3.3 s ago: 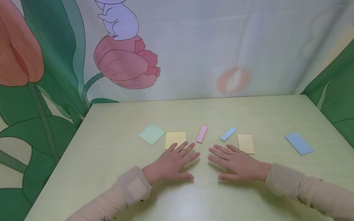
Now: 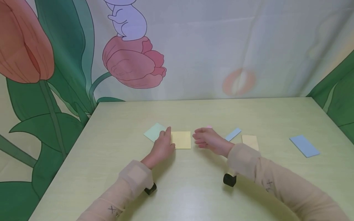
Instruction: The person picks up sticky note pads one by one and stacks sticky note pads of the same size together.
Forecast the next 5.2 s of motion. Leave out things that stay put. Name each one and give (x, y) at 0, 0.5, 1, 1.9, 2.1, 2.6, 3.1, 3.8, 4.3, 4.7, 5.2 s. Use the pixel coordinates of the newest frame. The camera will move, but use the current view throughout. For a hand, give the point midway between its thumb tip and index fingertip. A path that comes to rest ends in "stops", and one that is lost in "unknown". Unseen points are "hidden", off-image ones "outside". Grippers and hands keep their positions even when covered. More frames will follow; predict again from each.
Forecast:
yellow square sticky note pad: (181, 140) (181, 140) (181, 140) (181, 144) (182, 145) (182, 151) (182, 155) (182, 155) (183, 156) (182, 159) (183, 161)
left hand: (168, 132) (168, 139) (167, 139) (166, 142) (166, 144) (166, 149) (167, 153) (167, 143) (168, 145) (167, 147) (168, 148)
right hand: (189, 131) (185, 133) (185, 136) (186, 139) (186, 141) (187, 145) (188, 149) (186, 140) (186, 141) (186, 144) (186, 145)

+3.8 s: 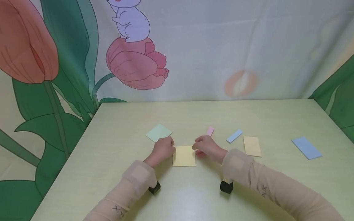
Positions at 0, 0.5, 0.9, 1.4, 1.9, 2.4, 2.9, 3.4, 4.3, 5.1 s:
green square sticky note pad: (159, 133) (159, 133) (159, 133) (159, 133) (159, 133) (159, 133) (159, 133) (161, 133) (166, 135) (172, 135)
left hand: (169, 143) (169, 145) (169, 147) (170, 149) (170, 149) (169, 142) (163, 132) (155, 130) (158, 134) (156, 136)
right hand: (188, 141) (187, 142) (188, 144) (187, 145) (188, 145) (186, 140) (180, 138) (177, 137) (179, 135) (181, 130)

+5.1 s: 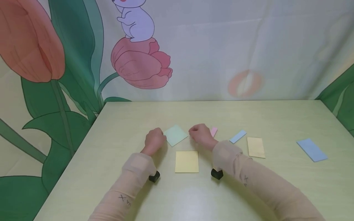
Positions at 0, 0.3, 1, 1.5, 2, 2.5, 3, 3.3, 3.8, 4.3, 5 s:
green square sticky note pad: (175, 135) (176, 135) (180, 136) (183, 138) (186, 138) stops
left hand: (160, 136) (161, 137) (166, 137) (170, 135) (171, 135) (171, 133) (172, 130) (173, 130) (174, 130) (173, 132) (173, 133)

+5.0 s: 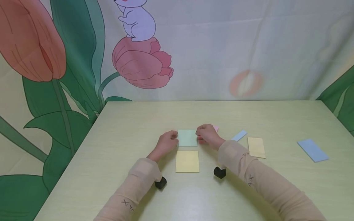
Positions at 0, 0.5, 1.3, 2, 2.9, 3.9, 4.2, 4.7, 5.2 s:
left hand: (174, 133) (173, 136) (174, 144) (174, 147) stops
right hand: (190, 129) (191, 128) (188, 132) (187, 134) stops

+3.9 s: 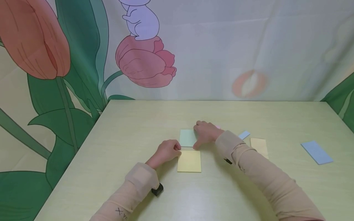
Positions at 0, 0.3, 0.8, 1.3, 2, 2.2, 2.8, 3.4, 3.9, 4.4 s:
green square sticky note pad: (189, 138) (189, 138) (191, 134) (192, 136) (192, 141) (192, 143) (192, 150) (192, 156) (190, 159) (189, 160)
right hand: (189, 136) (190, 136) (191, 134) (191, 135) (191, 138) (192, 141) (192, 146) (191, 151) (190, 154) (189, 156)

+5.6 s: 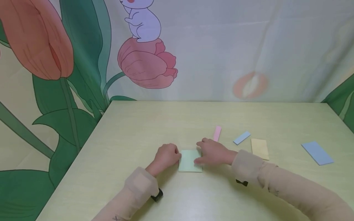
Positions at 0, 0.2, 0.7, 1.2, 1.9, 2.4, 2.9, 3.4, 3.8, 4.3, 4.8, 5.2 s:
left hand: (174, 152) (174, 151) (175, 149) (175, 148) (174, 154) (174, 160) (173, 160) (182, 166) (185, 164) stops
right hand: (190, 149) (195, 146) (195, 146) (194, 146) (198, 148) (196, 152) (196, 152) (191, 142) (184, 141) (183, 145) stops

